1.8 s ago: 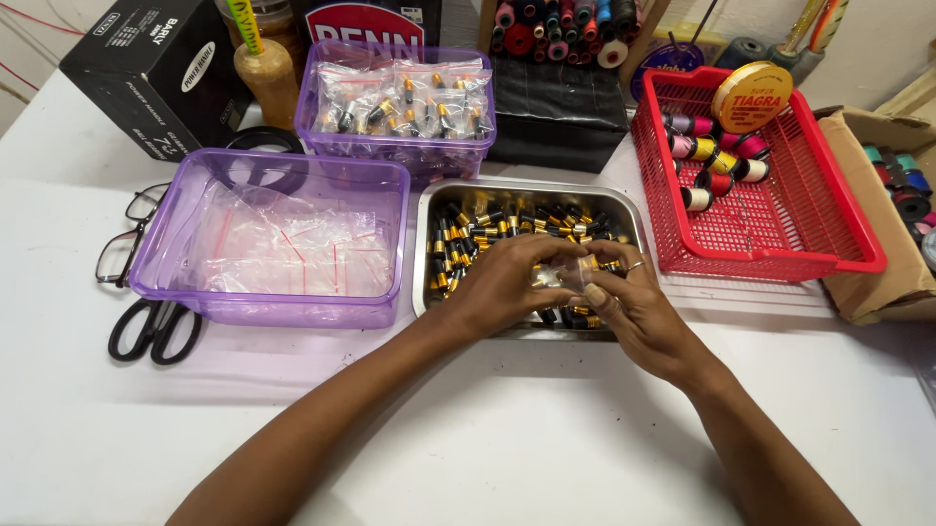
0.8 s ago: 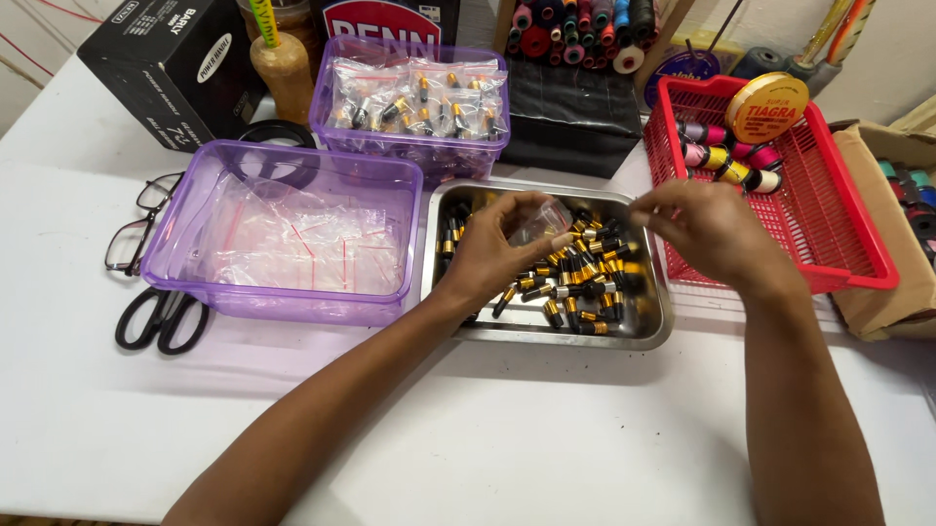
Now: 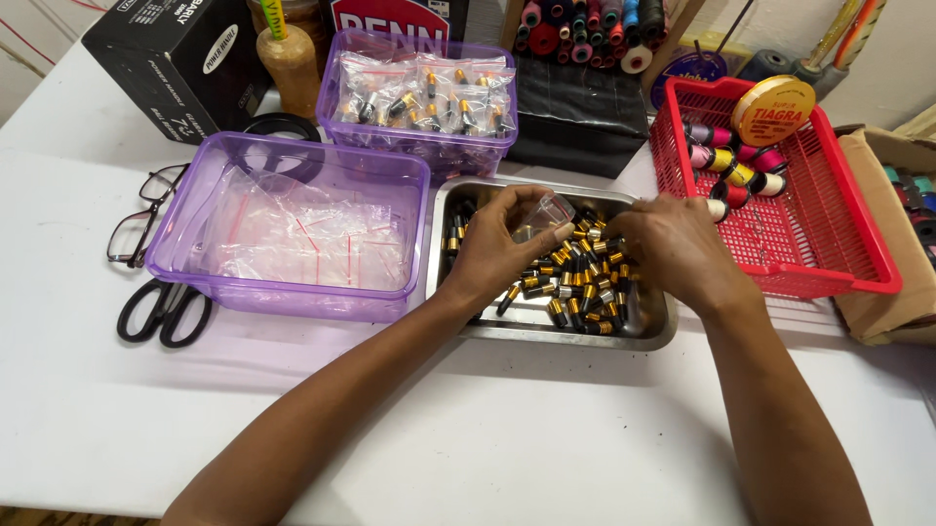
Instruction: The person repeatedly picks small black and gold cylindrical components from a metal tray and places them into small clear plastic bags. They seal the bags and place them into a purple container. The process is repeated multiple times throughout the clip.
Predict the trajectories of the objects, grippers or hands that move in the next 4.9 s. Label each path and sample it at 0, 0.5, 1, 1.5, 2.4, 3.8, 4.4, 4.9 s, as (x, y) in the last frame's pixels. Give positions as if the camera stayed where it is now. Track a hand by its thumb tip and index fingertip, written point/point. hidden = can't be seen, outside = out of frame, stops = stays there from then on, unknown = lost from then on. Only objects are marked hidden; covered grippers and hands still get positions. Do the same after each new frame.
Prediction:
small clear zip bag: (543, 215) (544, 217) (553, 234) (552, 237) (567, 234) (563, 221) (565, 222) (552, 223)
black and gold cylindrical component: hidden hidden (591, 219) (580, 229) (565, 241) (561, 239) (561, 239) (547, 235)
left hand: (572, 234)/(553, 193) (573, 237)/(554, 196) (579, 259)/(565, 205) (580, 262)/(571, 208) (576, 271)/(565, 206) (564, 217)/(563, 214) (563, 214)/(562, 212) (553, 204)/(553, 207)
right hand: (631, 251)/(619, 243) (627, 265)/(606, 254) (606, 231)/(582, 200) (598, 238)/(587, 213) (578, 238)/(577, 227) (587, 197)/(580, 209) (590, 191)/(587, 201) (577, 203)/(575, 207)

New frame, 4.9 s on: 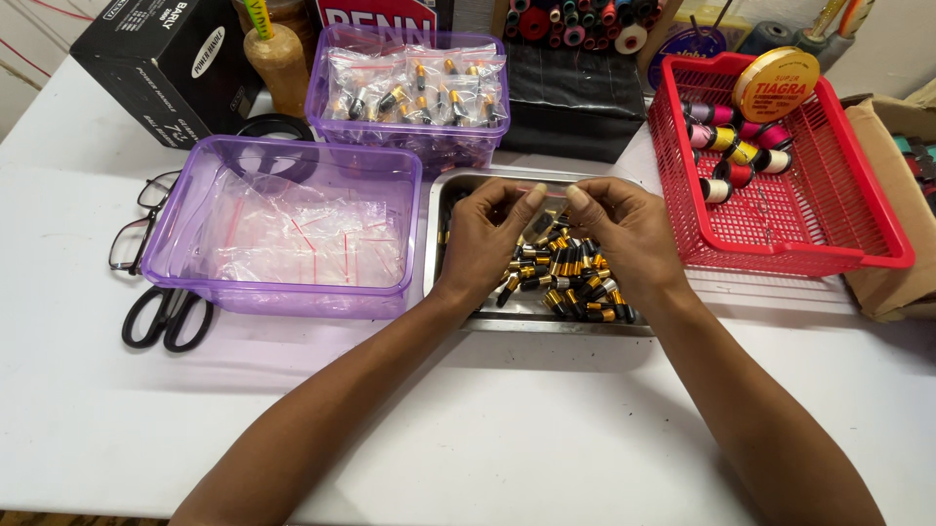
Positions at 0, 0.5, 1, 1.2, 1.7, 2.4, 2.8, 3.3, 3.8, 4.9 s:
black and gold cylindrical component: (541, 225) (550, 230) (553, 235) (556, 234) (550, 239) (551, 244) (555, 229) (556, 230) (555, 232) (553, 238)
right hand: (570, 190)/(569, 195) (571, 194)/(565, 205) (564, 198)/(562, 211) (566, 198)/(565, 215) (560, 200)/(560, 214) (562, 202)/(557, 216) (576, 194)/(568, 202) (576, 193)/(572, 204) (570, 196)/(568, 205) (564, 201)/(564, 217)

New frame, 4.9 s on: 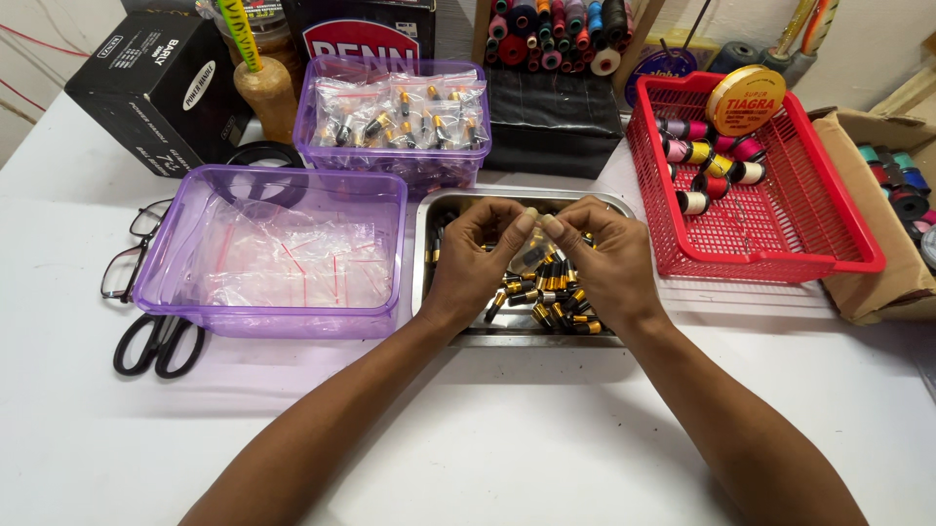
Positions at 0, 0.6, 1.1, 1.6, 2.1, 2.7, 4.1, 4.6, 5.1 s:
small clear zip bag: (534, 243) (528, 235) (526, 229) (520, 249) (551, 222) (542, 213) (536, 202) (544, 221) (548, 219)
black and gold cylindrical component: (534, 256) (522, 249) (522, 245) (509, 272) (535, 232) (522, 217) (513, 215) (522, 225) (524, 227)
left hand: (534, 215)/(532, 219) (525, 207)/(524, 209) (525, 207)/(521, 218) (533, 211)/(541, 212) (530, 213)/(536, 228) (535, 218)/(522, 206) (534, 217)/(522, 210) (549, 235)/(535, 218) (548, 244)/(532, 220)
right hand: (543, 220)/(544, 235) (546, 219)/(543, 229) (557, 210)/(550, 224) (545, 232)/(531, 202) (572, 198)/(572, 201) (560, 205)/(566, 198) (562, 205)/(564, 196) (565, 206)/(566, 198) (569, 201)/(568, 192)

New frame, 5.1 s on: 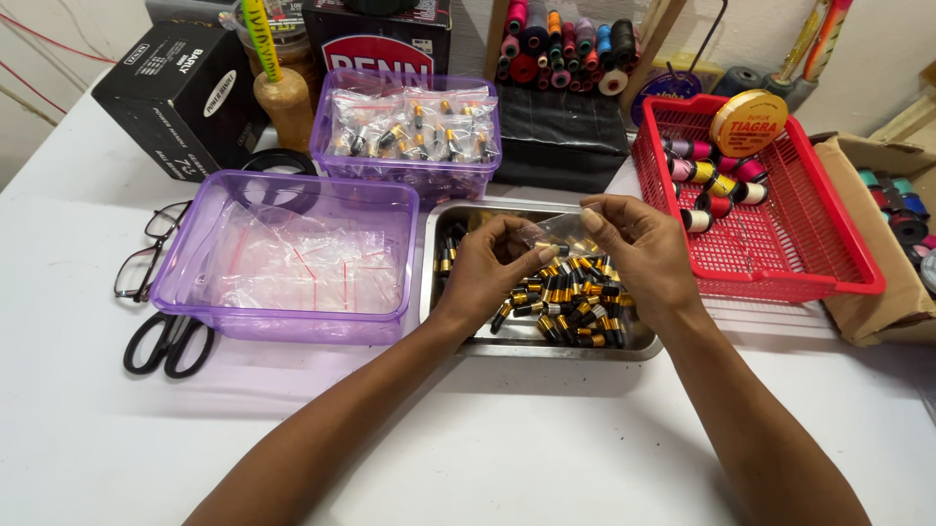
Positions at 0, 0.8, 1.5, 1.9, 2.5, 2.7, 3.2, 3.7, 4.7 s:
small clear zip bag: (557, 232) (540, 211) (438, 112) (433, 116) (426, 121) stops
black and gold cylindrical component: (533, 240) (535, 243) (438, 128) (433, 131) (425, 135) stops
left hand: (557, 256)/(541, 234) (524, 218)/(528, 227) (526, 231)/(540, 242) (534, 244)/(539, 266) (553, 278)/(559, 280) (420, 220)/(422, 220) (330, 262)/(328, 240) (328, 241)/(334, 235) (335, 235)/(330, 240)
right hand: (579, 216)/(577, 207) (537, 249)/(532, 218) (436, 112)/(439, 77) (410, 132)/(410, 116) (525, 174)/(520, 156) (589, 269)/(577, 251) (593, 300)/(586, 294) stops

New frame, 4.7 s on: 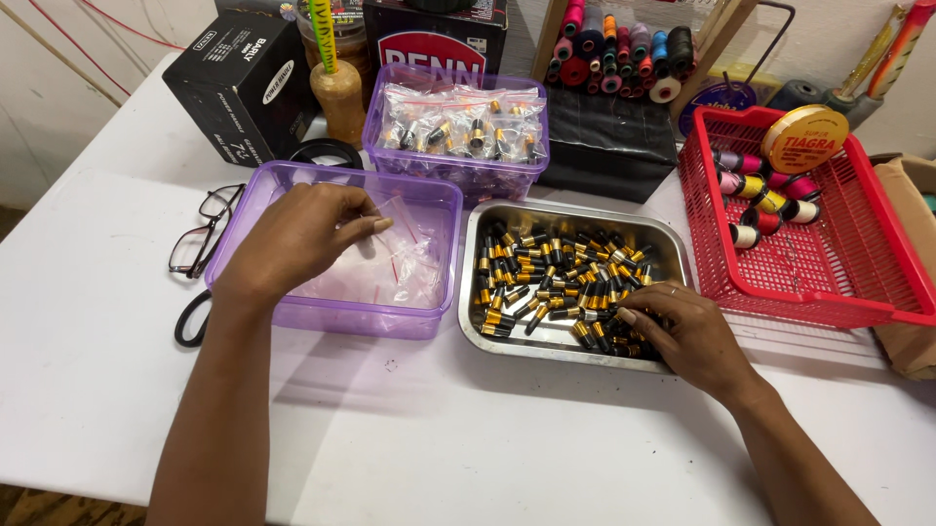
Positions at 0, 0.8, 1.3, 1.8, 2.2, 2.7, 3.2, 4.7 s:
small clear zip bag: (392, 225) (543, 255) (621, 249) (609, 209) (604, 212) (595, 205) (558, 231) (572, 245)
left hand: (386, 227)/(379, 232) (532, 251)/(532, 258) (621, 243)/(617, 251) (617, 191)/(612, 202) (618, 177)/(617, 233) (622, 217)/(599, 185) (582, 237)/(561, 212) (594, 280)/(574, 211)
right hand: (628, 311)/(620, 308) (638, 304)/(632, 293) (646, 252)/(644, 239) (628, 216)/(622, 195) (616, 226)/(609, 224) (659, 176)/(627, 180) (565, 260)/(573, 253) (598, 250)/(590, 253)

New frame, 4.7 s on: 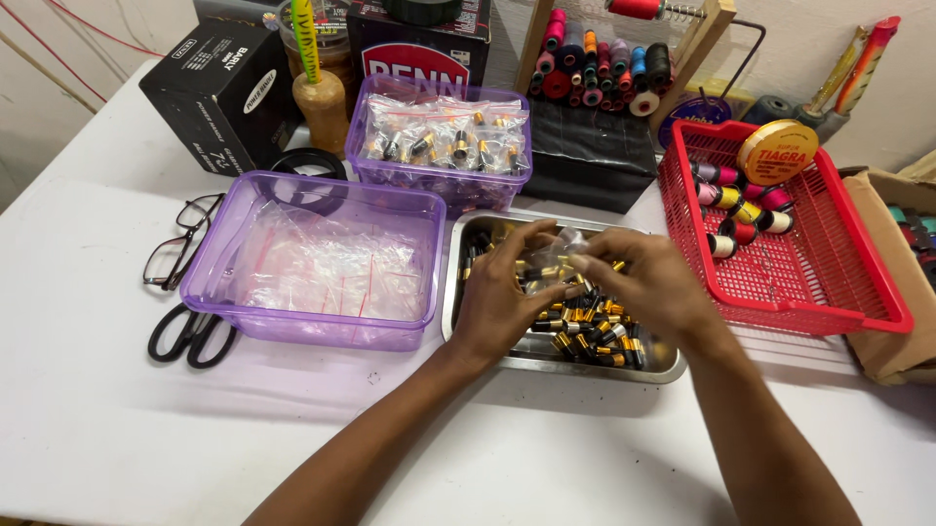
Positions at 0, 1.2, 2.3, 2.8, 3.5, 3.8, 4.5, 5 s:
small clear zip bag: (554, 256) (572, 270) (568, 276) (568, 276) (562, 276) (564, 271) (563, 263) (558, 256)
black and gold cylindrical component: (546, 272) (560, 291) (559, 299) (557, 298) (552, 297) (550, 295) (548, 291) (541, 287)
left hand: (576, 290)/(556, 222) (564, 263)/(561, 260) (569, 269)/(566, 267) (567, 266)/(565, 262) (562, 260)/(560, 259) (559, 259)/(556, 257) (555, 253)/(552, 254) (546, 247)/(545, 247)
right hand: (580, 260)/(571, 263) (578, 253)/(577, 251) (572, 253)/(581, 229) (568, 252)/(569, 263) stops

